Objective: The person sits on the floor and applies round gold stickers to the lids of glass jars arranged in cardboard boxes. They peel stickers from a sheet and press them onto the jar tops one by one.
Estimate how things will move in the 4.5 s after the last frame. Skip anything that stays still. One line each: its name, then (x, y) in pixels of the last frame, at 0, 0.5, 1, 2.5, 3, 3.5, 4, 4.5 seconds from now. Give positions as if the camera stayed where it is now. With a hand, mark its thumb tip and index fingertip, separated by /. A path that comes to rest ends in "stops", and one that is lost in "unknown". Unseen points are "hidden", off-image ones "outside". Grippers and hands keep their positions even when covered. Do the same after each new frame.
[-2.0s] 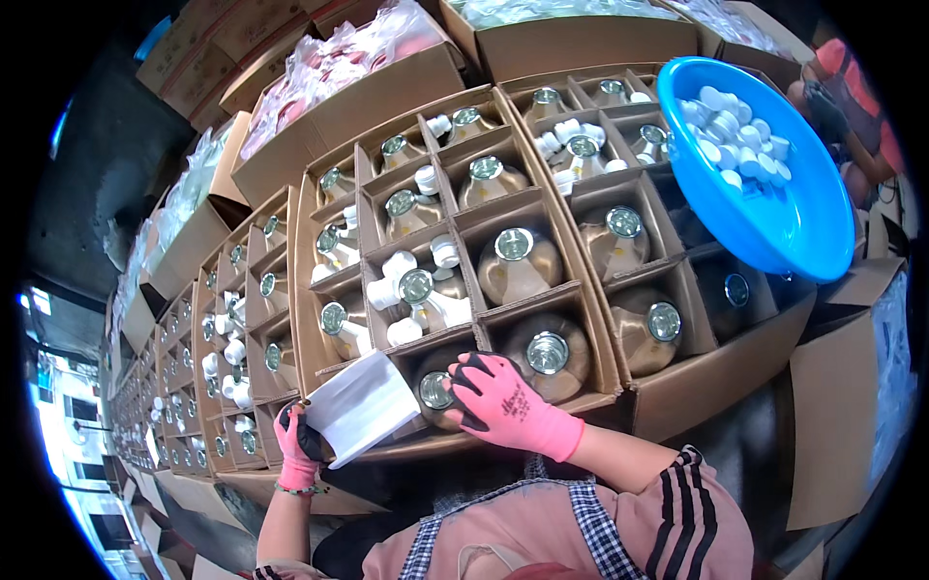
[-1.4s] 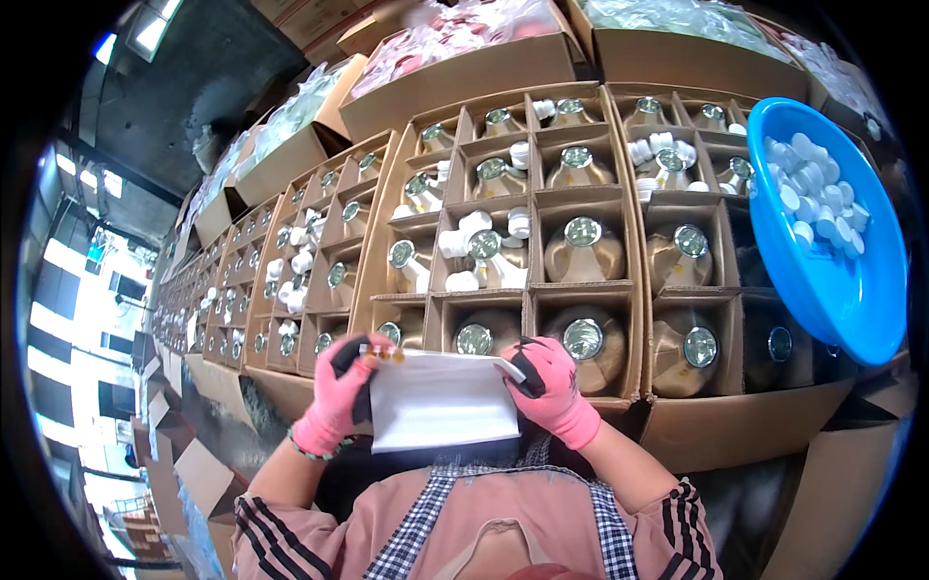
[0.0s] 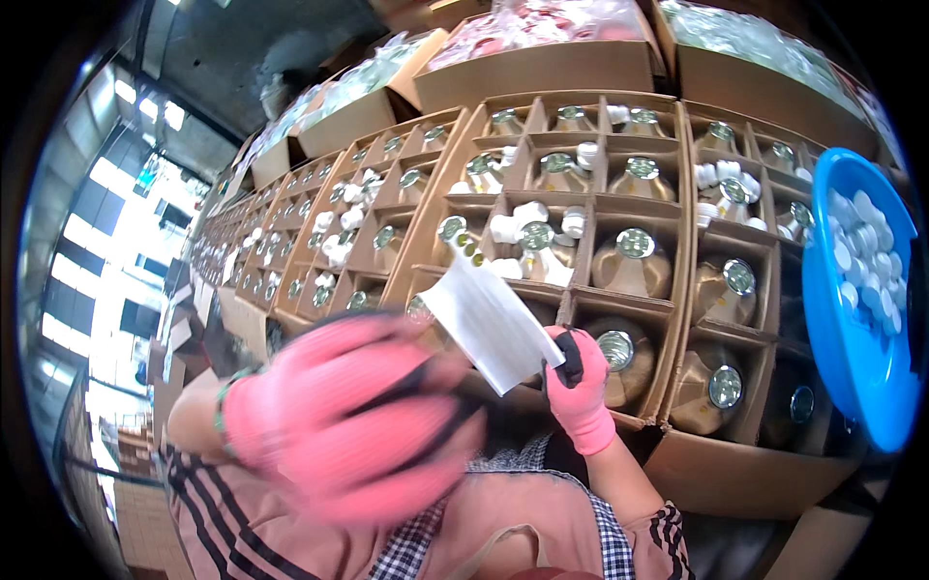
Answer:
nearly empty white sticker sheet: (488, 322) (509, 320) (513, 337) (458, 292) (429, 301) (406, 302) (386, 313) (392, 314)
left hand: (436, 456)/(438, 441) (452, 447)/(472, 420) (373, 357)/(362, 347) (347, 315)/(342, 302) (345, 303)/(346, 299) (354, 274)/(351, 271) (348, 287)/(348, 279) (181, 276)/(132, 213)
right hand: (549, 362)/(548, 338) (565, 354)/(570, 326) (578, 353)/(571, 328) (472, 309)/(498, 302) (455, 313)/(471, 297) (442, 308)/(457, 292) (418, 317)/(433, 296) (426, 318)/(442, 297)

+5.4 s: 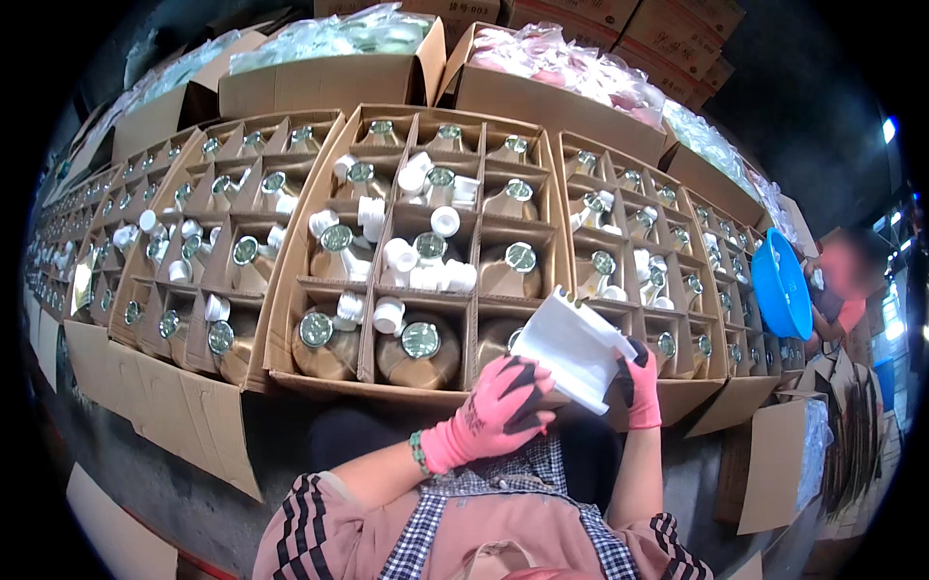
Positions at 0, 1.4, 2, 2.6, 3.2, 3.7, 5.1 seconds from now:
nearly empty white sticker sheet: (573, 349) (512, 410) (520, 421) (523, 415) (527, 408) (524, 408) hidden
left hand: (540, 419)/(546, 384) (516, 382)/(515, 371) (522, 389)/(519, 383) (531, 473)/(523, 461) (519, 389)/(516, 380) (515, 390)/(521, 375) (559, 441)/(569, 404)
right hand: (615, 352)/(619, 338) (540, 392)/(539, 365) (564, 386)/(566, 375) (520, 374)/(517, 363) (558, 399)/(571, 364) (548, 393)/(550, 371) (420, 364)/(409, 352)

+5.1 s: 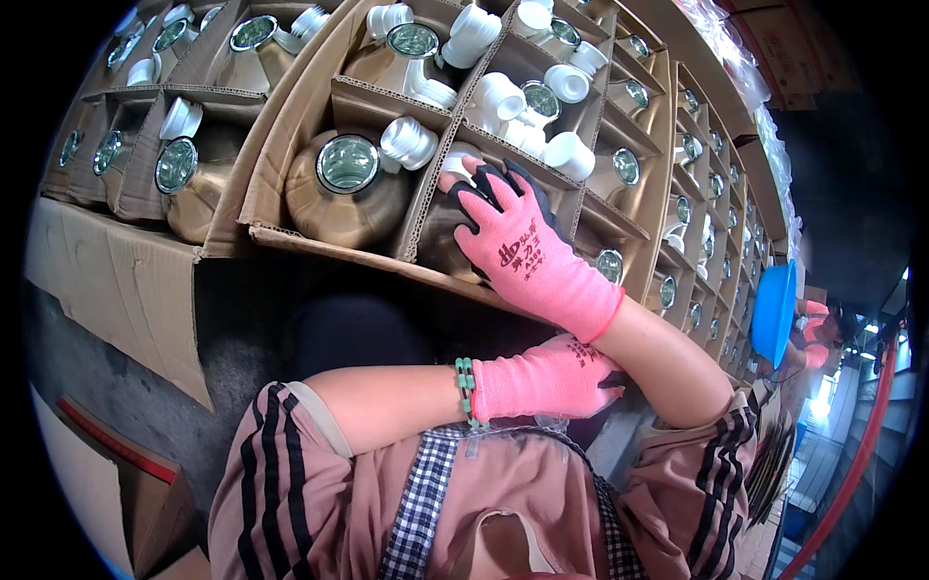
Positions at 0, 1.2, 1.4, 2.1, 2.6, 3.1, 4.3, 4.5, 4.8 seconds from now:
nearly empty white sticker sheet: hidden (616, 351) (617, 365) (607, 383) (592, 391) (592, 394) (621, 379) (635, 366) (649, 352)
left hand: (618, 399)/(630, 357) (613, 306)/(614, 295) (610, 299)/(617, 292) (606, 308)/(616, 299) (613, 349)/(631, 318) (622, 342)/(630, 316) (592, 318)/(598, 310) (606, 290)/(615, 285) (619, 310)/(614, 260)
right hand: (482, 255)/(470, 234) (642, 320)/(657, 303) (644, 313)/(655, 295) (582, 259)/(592, 243) (362, 225)/(352, 210) (340, 202)/(327, 147) (666, 405)/(673, 386) (683, 405)/(685, 388) (674, 413)/(705, 380)

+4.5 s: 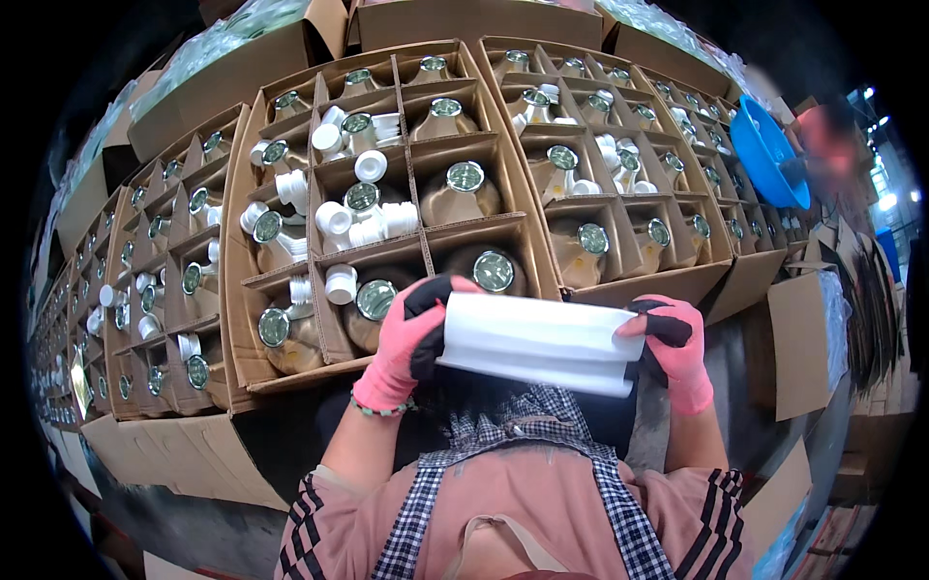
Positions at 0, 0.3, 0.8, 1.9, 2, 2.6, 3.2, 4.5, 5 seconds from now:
nearly empty white sticker sheet: (537, 342) (528, 325) (538, 325) (534, 245) (533, 252) (422, 200) (169, 574) outside outside
left hand: (451, 302)/(474, 289) (474, 309)/(456, 272) (476, 319)/(480, 285) (466, 268)/(474, 246) (471, 273)/(479, 254) (398, 245)/(388, 220) outside outside outside
right hand: (644, 342)/(622, 327) (614, 361)/(607, 313) (598, 330)/(598, 295) (607, 234)/(597, 220) (608, 232)/(597, 219) (512, 224)/(498, 215) (438, 350)/(417, 308) (433, 338)/(421, 292) (430, 360)/(423, 318)

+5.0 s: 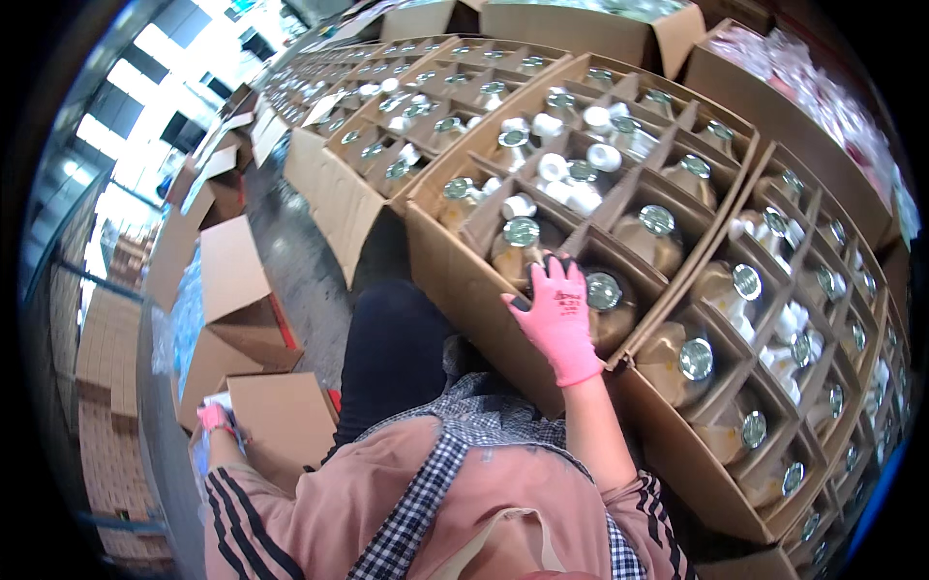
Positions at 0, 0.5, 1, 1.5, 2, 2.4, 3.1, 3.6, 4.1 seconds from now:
left hand: (218, 405)/(216, 406) (234, 390)/(225, 390) (244, 381)/(229, 381) (244, 394)/(222, 390) (304, 290)/(285, 270) (362, 193)/(372, 211) (372, 185)/(379, 206) (326, 119)/(328, 121) (317, 111)/(318, 110)
right hand: (512, 296)/(540, 273) (506, 296)/(534, 271) (505, 297)/(532, 274) (509, 300)/(534, 274) (448, 359)/(467, 351) (484, 347)/(510, 342) (400, 224)/(407, 197) stops

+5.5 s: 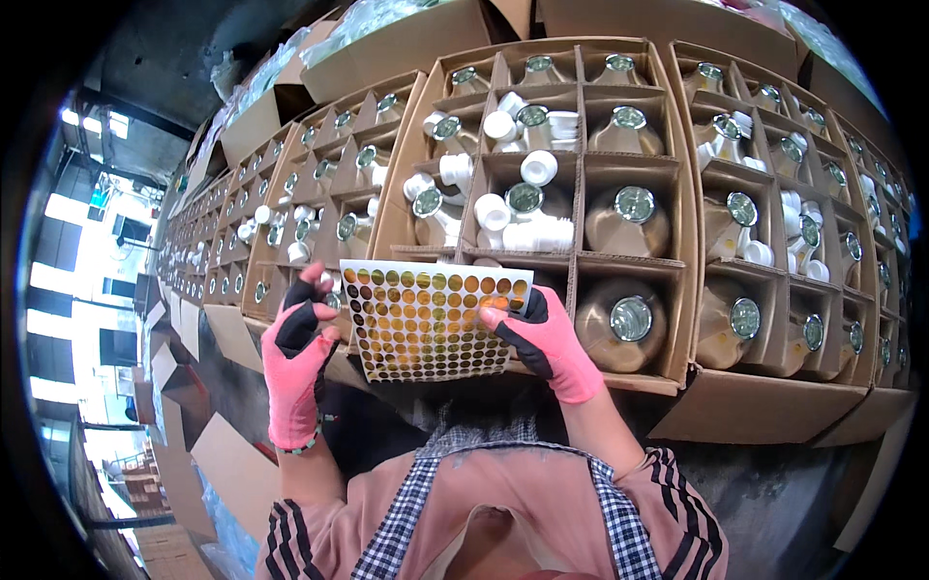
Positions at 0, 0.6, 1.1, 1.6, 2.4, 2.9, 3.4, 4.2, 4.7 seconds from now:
full sheet of round gold stickers: (431, 316) (378, 371) (384, 345) (410, 345) (409, 366) (407, 378) (404, 376) (387, 383) (395, 388)
left hand: (342, 332)/(339, 311) (335, 362)/(345, 355) (375, 350)/(386, 321) (382, 346)/(390, 325) (422, 386)/(423, 367) (417, 399)/(421, 378) (422, 400)/(423, 379) stops
right hand: (486, 309)/(479, 295) (436, 415)/(430, 394) (455, 393)/(468, 348) (473, 379)/(489, 344) (446, 389)/(451, 356) (448, 403)/(451, 388) (447, 399)/(447, 393) (439, 389)/(432, 370) (442, 398)/(432, 380)

